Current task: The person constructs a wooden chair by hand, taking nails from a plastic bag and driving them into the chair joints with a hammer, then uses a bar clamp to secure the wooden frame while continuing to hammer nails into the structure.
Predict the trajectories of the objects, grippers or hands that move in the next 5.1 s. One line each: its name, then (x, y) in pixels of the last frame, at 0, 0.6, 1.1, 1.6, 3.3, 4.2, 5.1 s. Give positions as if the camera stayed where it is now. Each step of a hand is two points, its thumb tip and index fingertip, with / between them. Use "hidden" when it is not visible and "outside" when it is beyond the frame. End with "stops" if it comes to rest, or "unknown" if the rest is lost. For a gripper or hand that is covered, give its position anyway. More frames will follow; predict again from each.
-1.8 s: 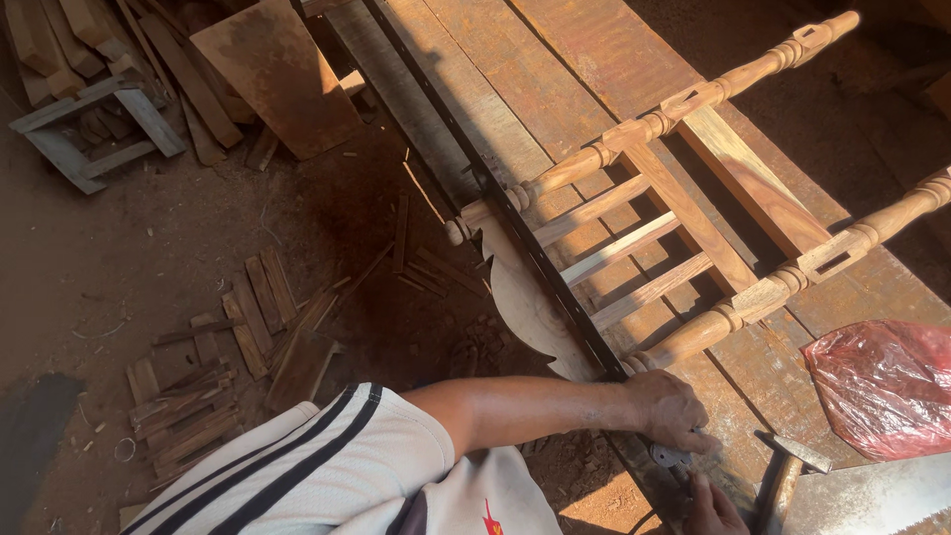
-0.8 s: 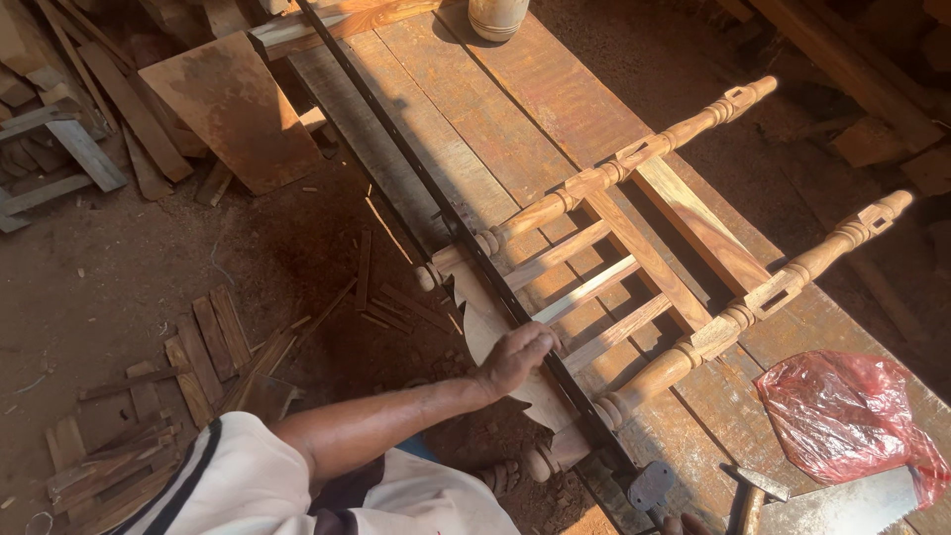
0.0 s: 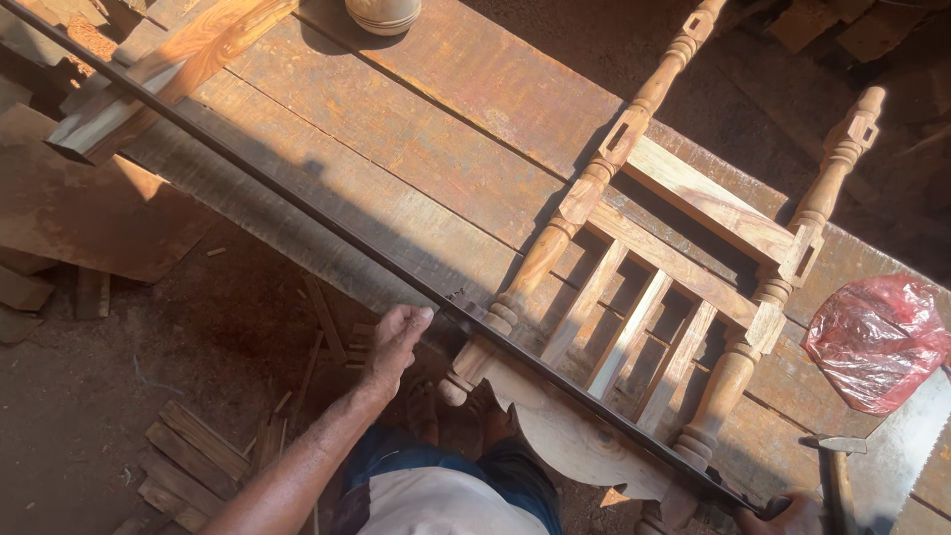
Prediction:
long metal bar clamp: (401, 276) (384, 280) (390, 276) (402, 314) (451, 293) (563, 143) (582, 145)
left hand: (424, 313)/(425, 321) (405, 302)/(412, 305) (406, 297)/(410, 301) (416, 298)/(420, 304) (444, 290)/(459, 298) (554, 124)/(542, 152) (559, 126)/(546, 155)

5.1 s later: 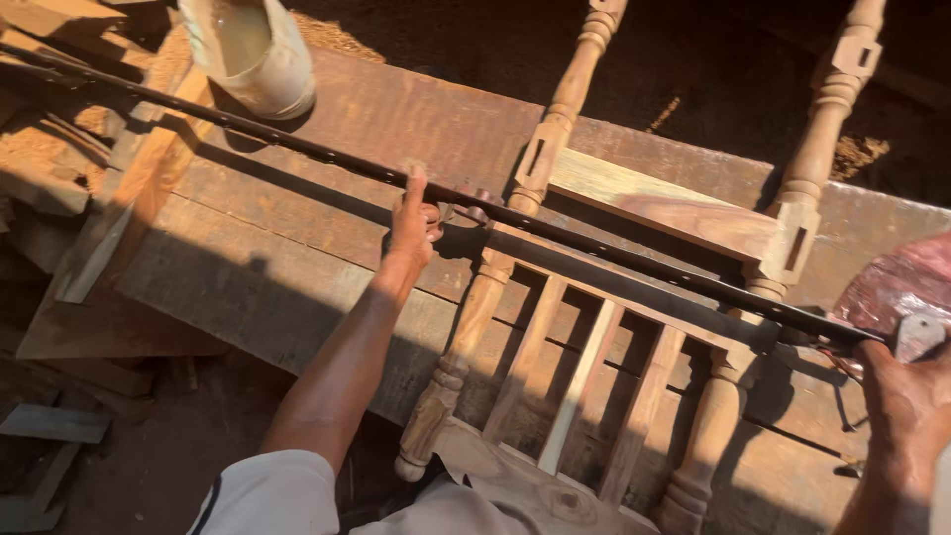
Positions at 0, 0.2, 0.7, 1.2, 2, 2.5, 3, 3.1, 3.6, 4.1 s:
long metal bar clamp: (423, 189) (407, 186) (431, 191) (445, 202) (421, 184) (422, 185) (424, 192) (432, 199) (430, 175) (422, 173)
wooden chair back frame: (617, 290) (617, 290) (617, 290) (617, 290) (617, 290) (617, 290) (604, 289) (611, 295) (618, 281) (600, 270)
left hand: (399, 173)/(407, 200) (399, 174)/(420, 184) (394, 161)/(408, 188) (408, 172)/(420, 193) (422, 180)/(437, 205) (439, 191)/(435, 222) (485, 331)/(455, 325) (486, 334)/(459, 334) (491, 317)/(462, 324) (457, 166)/(451, 197)

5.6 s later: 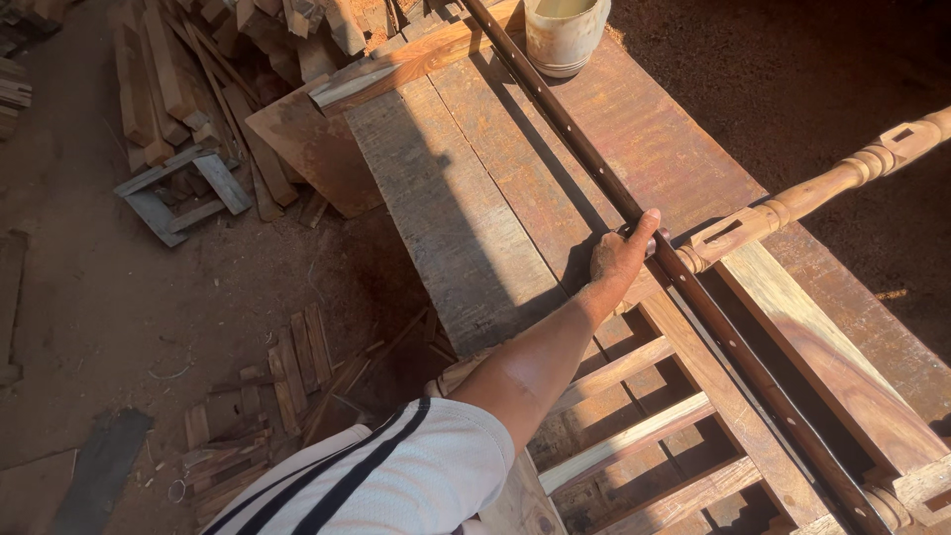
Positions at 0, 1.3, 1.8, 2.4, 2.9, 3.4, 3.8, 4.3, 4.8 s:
long metal bar clamp: (617, 193) (594, 204) (627, 223) (611, 212) (600, 210) (614, 225) (600, 220) (609, 214) (612, 209)
left hand: (656, 217)/(650, 253) (591, 205)/(599, 234) (851, 428)/(810, 419) (840, 433)/(790, 425) (840, 431)/(794, 425) (841, 428)/(795, 418) (869, 441)/(823, 432) outside outside
right hand: (875, 499)/(877, 501) outside outside outside outside outside outside outside outside

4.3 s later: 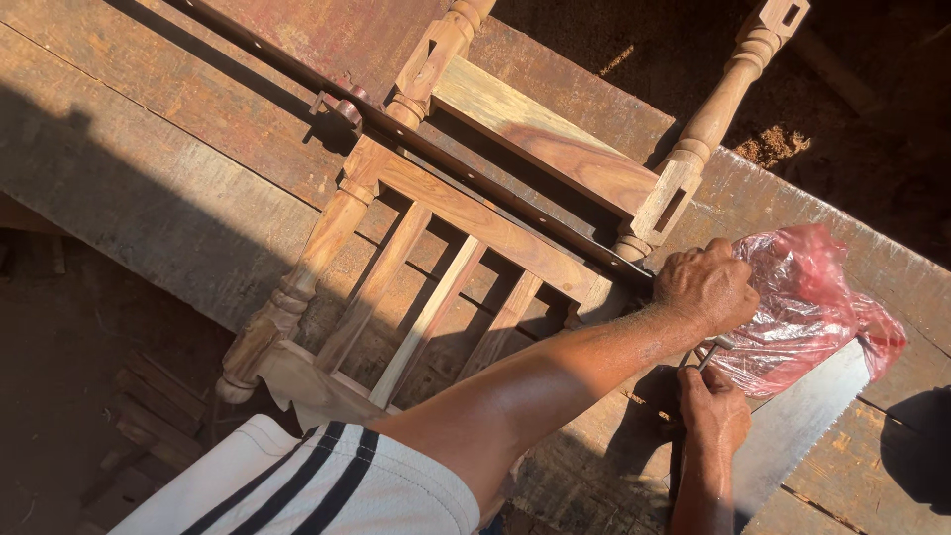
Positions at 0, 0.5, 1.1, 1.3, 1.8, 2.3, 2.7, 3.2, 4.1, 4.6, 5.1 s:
long metal bar clamp: (319, 86) (317, 79) (341, 102) (343, 114) (312, 74) stops
wooden-handled hammer: (715, 489) (715, 489) (715, 489) (715, 489) (689, 481) outside (505, 493) outside outside (698, 479) (651, 431)
small metal nail: hidden hidden hidden hidden (616, 287) (590, 346) (570, 391) (546, 444) (596, 285) stops
left hand: (740, 284)/(726, 279) (757, 272)/(741, 270) (751, 275)/(722, 272) (758, 274)/(731, 272) (607, 274)/(638, 268) (491, 365)/(530, 314) (487, 430)/(531, 366) (545, 452)/(551, 463) (594, 286)/(597, 277) stops
right hand: (687, 365)/(693, 370) (707, 356)/(706, 362) (712, 388)/(727, 386) (747, 379)/(759, 378) (681, 482)/(705, 479) (609, 476)/(614, 472) (503, 417)/(509, 405) (572, 470)/(578, 459) outside (644, 501)/(647, 482) (625, 464)/(656, 430)

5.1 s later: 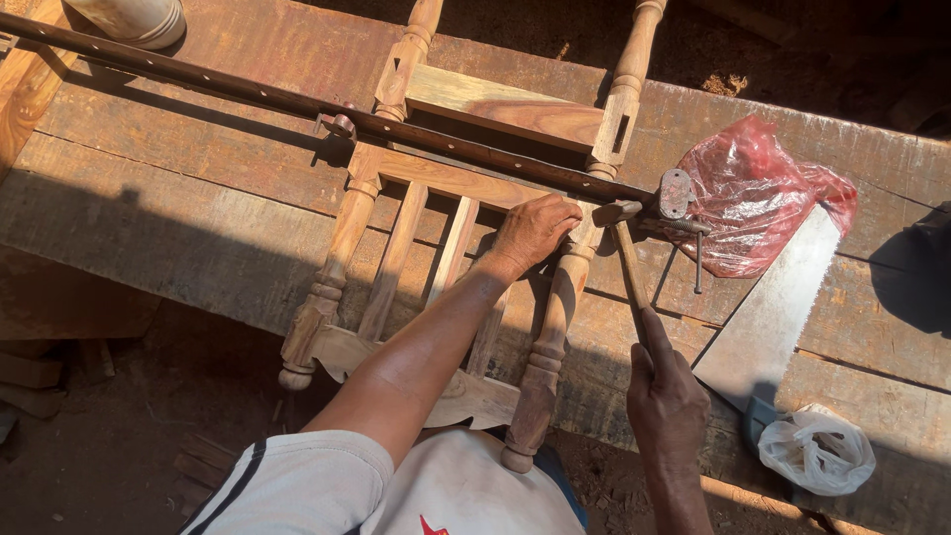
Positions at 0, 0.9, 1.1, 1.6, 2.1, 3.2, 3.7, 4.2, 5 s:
wooden-handled hammer: (633, 275) (612, 264) (636, 258) (601, 267) (618, 257) (598, 266) (621, 254) (629, 260) (611, 266)
left hand: (577, 220)/(577, 216) (572, 227)/(579, 217) (573, 225)/(577, 220) (551, 205)/(560, 195) (548, 203)/(556, 198) stops
right hand: (635, 353)/(653, 312) (626, 344)/(633, 304) (638, 342)/(659, 303) (622, 339)/(633, 298) (625, 342)/(629, 305) (612, 343)/(621, 300) (623, 340)/(634, 301) (623, 350)/(642, 308) (620, 349)/(631, 308)

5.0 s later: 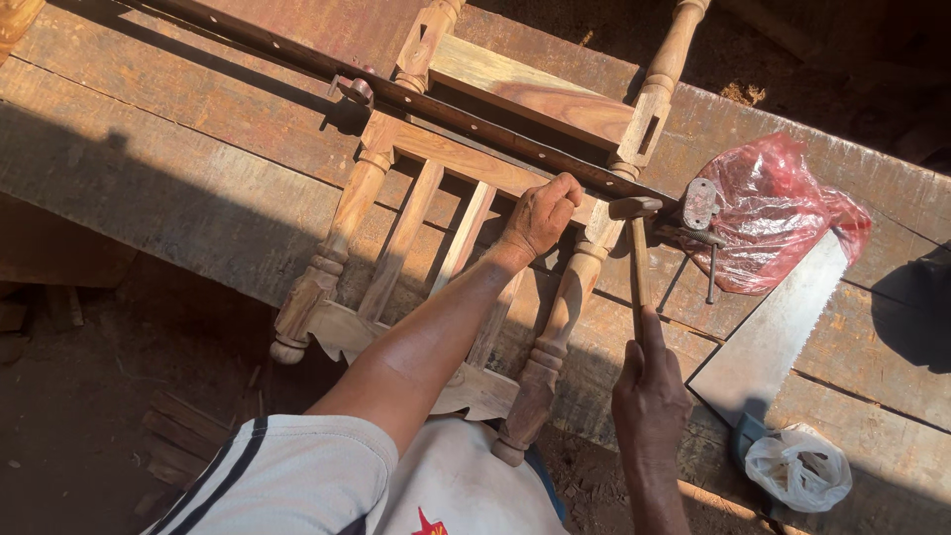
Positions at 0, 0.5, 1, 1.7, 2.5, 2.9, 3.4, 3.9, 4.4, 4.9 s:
wooden-handled hammer: (640, 267) (654, 281) (496, 258) (455, 257) (417, 249) (442, 244) (453, 239) (456, 198) (469, 224) (438, 176)
small metal nail: hidden hidden (445, 274) hidden hidden (411, 274) (412, 259) (391, 118) stops
left hand: (572, 192)/(578, 191) (501, 235)/(508, 217) (430, 242)/(466, 236) (418, 271)/(445, 245) (395, 271)/(416, 252) (387, 268)/(403, 271) (392, 251)/(409, 255) (387, 119)/(393, 115) (391, 120)/(396, 118) (393, 124)/(398, 118)
right hand: (629, 348)/(647, 309) (631, 347)/(664, 327) (455, 290)/(466, 289) (423, 294)/(433, 299) (390, 286)/(398, 286) (408, 278)/(413, 279) (414, 268)/(417, 273) (423, 265)/(458, 236) (453, 288)/(485, 259) (441, 245)/(453, 201)

